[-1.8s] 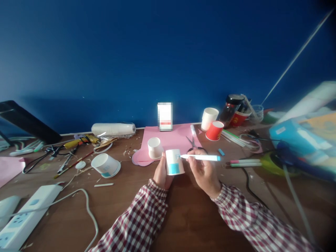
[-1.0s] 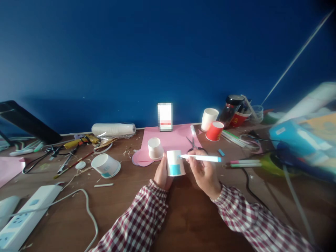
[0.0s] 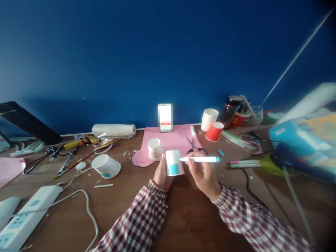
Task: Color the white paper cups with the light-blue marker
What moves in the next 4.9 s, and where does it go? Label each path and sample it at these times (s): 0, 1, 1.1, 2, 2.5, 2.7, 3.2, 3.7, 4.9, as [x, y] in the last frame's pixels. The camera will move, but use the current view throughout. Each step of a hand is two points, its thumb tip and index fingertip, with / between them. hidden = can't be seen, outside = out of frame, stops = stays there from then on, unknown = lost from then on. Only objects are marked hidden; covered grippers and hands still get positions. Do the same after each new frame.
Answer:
white paper cup with light-blue patch: [174, 163] [174, 163] [174, 162] [170, 158] [173, 153] [173, 152] [172, 153] [174, 154] [178, 156]
light-blue marker with white barrel: [200, 160] [200, 159] [200, 159] [193, 163] [197, 158] [197, 158] [196, 159] [203, 157] [200, 157]
left hand: [166, 150]/[174, 155] [166, 150]/[174, 155] [165, 150]/[175, 156] [159, 150]/[171, 150] [174, 159]/[174, 149] [175, 157]/[174, 148] [175, 159]/[175, 149] [179, 158]/[178, 154] [185, 163]/[181, 156]
right hand: [189, 159]/[187, 160] [189, 159]/[187, 160] [190, 159]/[188, 160] [181, 164]/[184, 156] [187, 157]/[188, 152] [187, 157]/[189, 151] [186, 158]/[187, 152] [194, 156]/[189, 150] [190, 156]/[189, 154]

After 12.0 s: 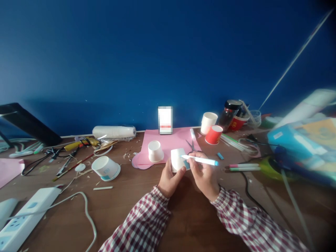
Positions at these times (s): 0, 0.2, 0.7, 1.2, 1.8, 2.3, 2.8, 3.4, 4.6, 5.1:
white paper cup with light-blue patch: [179, 159] [179, 159] [178, 159] [179, 160] [178, 159] [178, 159] [177, 158] [176, 152] [173, 156] [175, 159]
light-blue marker with white barrel: [200, 160] [200, 160] [201, 161] [198, 161] [198, 161] [199, 161] [203, 160] [196, 163] [191, 170] [191, 168]
left hand: [185, 166]/[180, 157] [184, 166]/[180, 157] [185, 166]/[180, 157] [186, 167]/[180, 159] [185, 166]/[180, 159] [183, 165]/[179, 158] [183, 165]/[178, 157] [168, 156]/[176, 155] [177, 161]/[178, 164] [176, 163]/[177, 166]
right hand: [191, 159]/[189, 157] [191, 159]/[189, 158] [190, 160]/[189, 159] [189, 160]/[187, 158] [189, 160]/[187, 159] [190, 160]/[188, 160] [194, 156]/[191, 158] [184, 162]/[187, 154] [183, 168]/[182, 167] [181, 168]/[182, 162]

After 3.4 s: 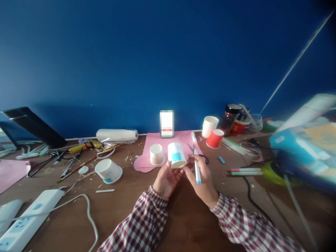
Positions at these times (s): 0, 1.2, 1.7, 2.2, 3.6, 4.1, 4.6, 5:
white paper cup with light-blue patch: [177, 155] [175, 159] [176, 162] [176, 163] [177, 159] [177, 159] [175, 162] [174, 164]
light-blue marker with white barrel: [197, 167] [192, 174] [192, 172] [192, 173] [193, 172] [193, 172] [192, 173] [190, 176]
left hand: [170, 160]/[177, 158] [178, 164]/[179, 168] [178, 167]/[178, 169] [178, 169]/[177, 169] [181, 165]/[181, 171] [182, 165]/[181, 172] [182, 166]/[180, 174] [180, 167]/[179, 171]
right hand: [185, 166]/[188, 158] [184, 171]/[183, 171] [183, 171]/[184, 166] [185, 171]/[184, 170] [184, 169]/[186, 169] [183, 169]/[186, 170] [184, 169]/[185, 172] [183, 173]/[184, 176]

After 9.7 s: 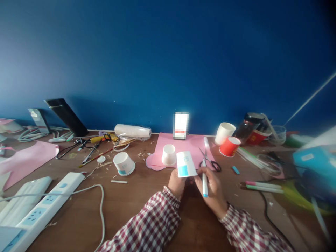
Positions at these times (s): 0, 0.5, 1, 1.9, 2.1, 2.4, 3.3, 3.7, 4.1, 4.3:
light-blue marker with white barrel: [204, 179] [204, 180] [204, 180] [204, 180] [204, 180] [203, 181] [222, 175] [222, 173] stops
left hand: [192, 170]/[192, 174] [193, 171]/[190, 174] [195, 171]/[191, 173] [195, 170]/[191, 172] [194, 170]/[191, 170] [191, 169]/[189, 174] [190, 166]/[188, 167] stops
right hand: [195, 174]/[197, 176] [194, 176]/[196, 179] [195, 175]/[197, 178] [196, 176]/[197, 178] [196, 175]/[197, 177] [195, 176]/[196, 180] [214, 170]/[205, 163] [214, 167]/[211, 170] stops

